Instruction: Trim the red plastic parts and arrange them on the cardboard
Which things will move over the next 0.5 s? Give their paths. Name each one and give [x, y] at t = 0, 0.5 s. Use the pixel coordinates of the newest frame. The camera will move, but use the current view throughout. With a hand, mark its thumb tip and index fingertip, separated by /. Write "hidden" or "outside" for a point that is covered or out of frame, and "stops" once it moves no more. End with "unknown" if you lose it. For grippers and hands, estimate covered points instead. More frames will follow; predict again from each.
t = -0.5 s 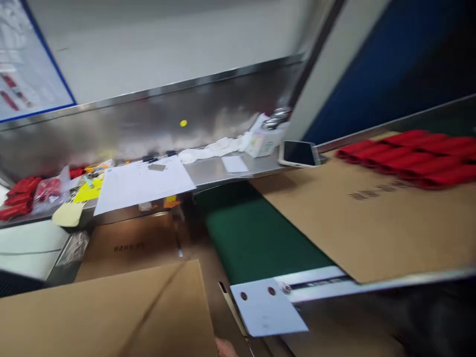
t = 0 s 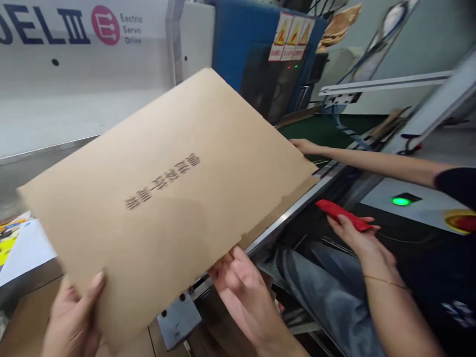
printed brown cardboard sheet: [167, 193] [251, 139]
printed brown cardboard sheet: [205, 212] [241, 210]
right hand: [237, 265]/[215, 245] [262, 161]/[259, 162]

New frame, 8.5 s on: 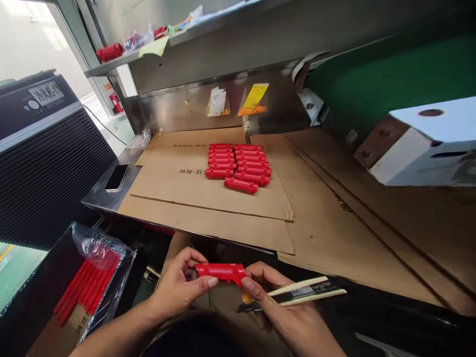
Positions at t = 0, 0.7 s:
red plastic part: [221, 272] [242, 291]
cream and black utility knife: [296, 294] [331, 311]
small yellow-handled tool: [248, 297] [267, 296]
left hand: [221, 280]/[210, 270] [215, 238]/[231, 228]
right hand: [237, 272]/[239, 284] [263, 272]/[260, 291]

